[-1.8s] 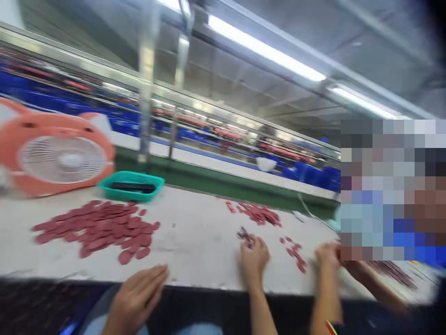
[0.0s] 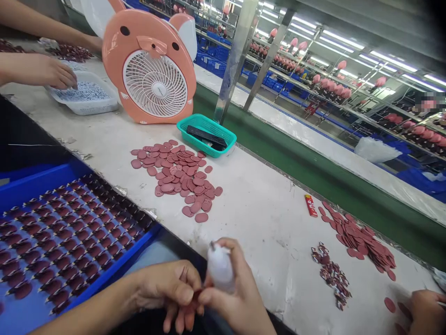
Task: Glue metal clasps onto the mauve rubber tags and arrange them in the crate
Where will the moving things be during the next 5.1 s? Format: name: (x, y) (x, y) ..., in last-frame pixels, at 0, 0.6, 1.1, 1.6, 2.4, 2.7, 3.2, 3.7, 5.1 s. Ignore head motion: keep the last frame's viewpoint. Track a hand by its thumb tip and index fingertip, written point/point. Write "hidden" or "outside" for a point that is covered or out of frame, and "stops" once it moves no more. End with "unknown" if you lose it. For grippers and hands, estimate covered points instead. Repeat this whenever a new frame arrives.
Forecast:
translucent glue bottle: (220, 267) (288, 268) (282, 290) (278, 295) (271, 305) (266, 300) (272, 298) (265, 291) (232, 205)
mauve oval rubber tag: (197, 298) (205, 250) (208, 252) (208, 254) (206, 256) (206, 256) (205, 257) (205, 256) hidden
left hand: (191, 297)/(197, 312) (205, 243)/(208, 252) (209, 248)/(214, 246) (209, 252)/(215, 244) (208, 252)/(214, 246) (208, 253)/(213, 247) stops
right hand: (199, 292)/(211, 250) (268, 261)/(273, 243) (291, 290)/(275, 267) unknown

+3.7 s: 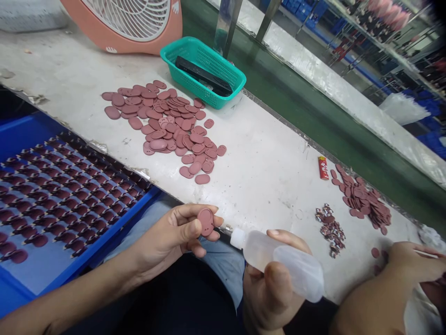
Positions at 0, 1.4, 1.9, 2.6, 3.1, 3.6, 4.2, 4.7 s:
translucent glue bottle: (280, 261) (237, 166) stops
mauve oval rubber tag: (205, 221) hidden hidden (190, 175) (181, 231) (184, 227) (176, 228) (176, 234)
small maroon and silver clasp: hidden hidden (261, 85) (312, 93) (205, 223) (197, 226) (187, 230) (183, 240)
right hand: (269, 260)/(268, 237) (256, 142)/(259, 130) (258, 83)/(264, 81) (312, 89)/(302, 91) (202, 234)/(201, 221) (199, 237)/(193, 226) (189, 240)/(182, 231) (186, 246)/(176, 241)

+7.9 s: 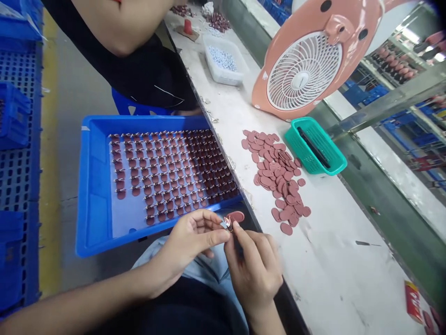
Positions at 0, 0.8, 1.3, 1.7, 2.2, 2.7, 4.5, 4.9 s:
translucent glue bottle: (338, 242) (338, 242) (338, 242) (338, 242) (338, 242) (338, 242) hidden outside
mauve oval rubber tag: (236, 217) (134, 201) (135, 203) (136, 203) (136, 200) hidden (208, 221) (208, 221)
small maroon and silver clasp: (226, 223) (131, 195) (133, 198) (133, 197) (135, 194) hidden (209, 214) (209, 214)
mauve oval rubber tag: hidden hidden hidden hidden hidden hidden (281, 264) (285, 272)
left hand: (234, 232)/(220, 226) (135, 197)/(135, 196) (139, 202)/(135, 198) (140, 200)/(136, 199) (136, 199)/(145, 198) (192, 198)/(201, 196) (288, 265)/(280, 252) (295, 279)/(284, 261)
right hand: (233, 234)/(231, 224) (230, 246)/(217, 236) (237, 244)/(235, 245) (252, 245)/(251, 245) (278, 259)/(279, 257) (324, 264)/(362, 268) unknown

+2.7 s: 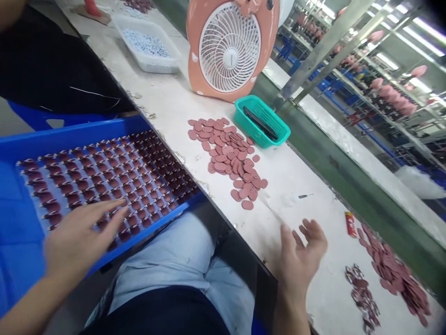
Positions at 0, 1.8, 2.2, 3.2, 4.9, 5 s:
translucent glue bottle: (290, 199) hidden (311, 313) (316, 313) (298, 189) (298, 189)
left hand: (142, 209)/(153, 203) (230, 245)/(232, 233) (237, 256)/(235, 241) (234, 254)/(233, 240) unknown

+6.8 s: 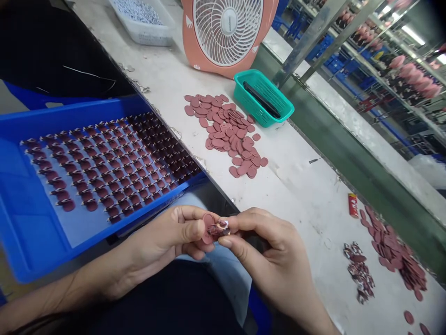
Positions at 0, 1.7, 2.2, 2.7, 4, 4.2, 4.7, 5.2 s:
mauve oval rubber tag: (208, 229) (205, 245) (204, 260) (201, 253) (202, 257) (200, 249) (189, 235) (180, 191)
small maroon and silver clasp: (221, 226) (212, 265) (212, 295) (206, 282) (226, 288) (228, 289) (192, 250) (166, 198)
left hand: (212, 227)/(217, 229) (209, 256)/(216, 242) (203, 287)/(218, 245) (203, 274)/(216, 249) (200, 282)/(215, 240) (201, 271)/(212, 242) (193, 245)/(202, 237) (186, 215)/(174, 207)
right hand: (219, 236)/(218, 228) (217, 267)/(210, 253) (201, 304)/(195, 264) (219, 275)/(205, 263) unknown

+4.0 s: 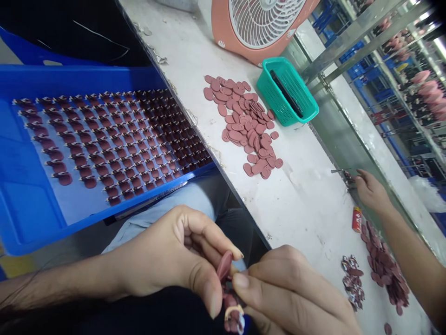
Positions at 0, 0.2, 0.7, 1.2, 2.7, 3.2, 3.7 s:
mauve oval rubber tag: (224, 267) (222, 257) (211, 239) (205, 187) (62, 192) (60, 194) (58, 181)
small maroon and silver clasp: (231, 291) (231, 290) (219, 259) (193, 194) (56, 184) (55, 186) (52, 169)
left hand: (238, 311)/(245, 253) (236, 294)/(239, 253) (220, 256)/(222, 242) (204, 213)/(188, 201) (66, 176)/(56, 187) (59, 185)/(59, 196) (165, 166)/(171, 159)

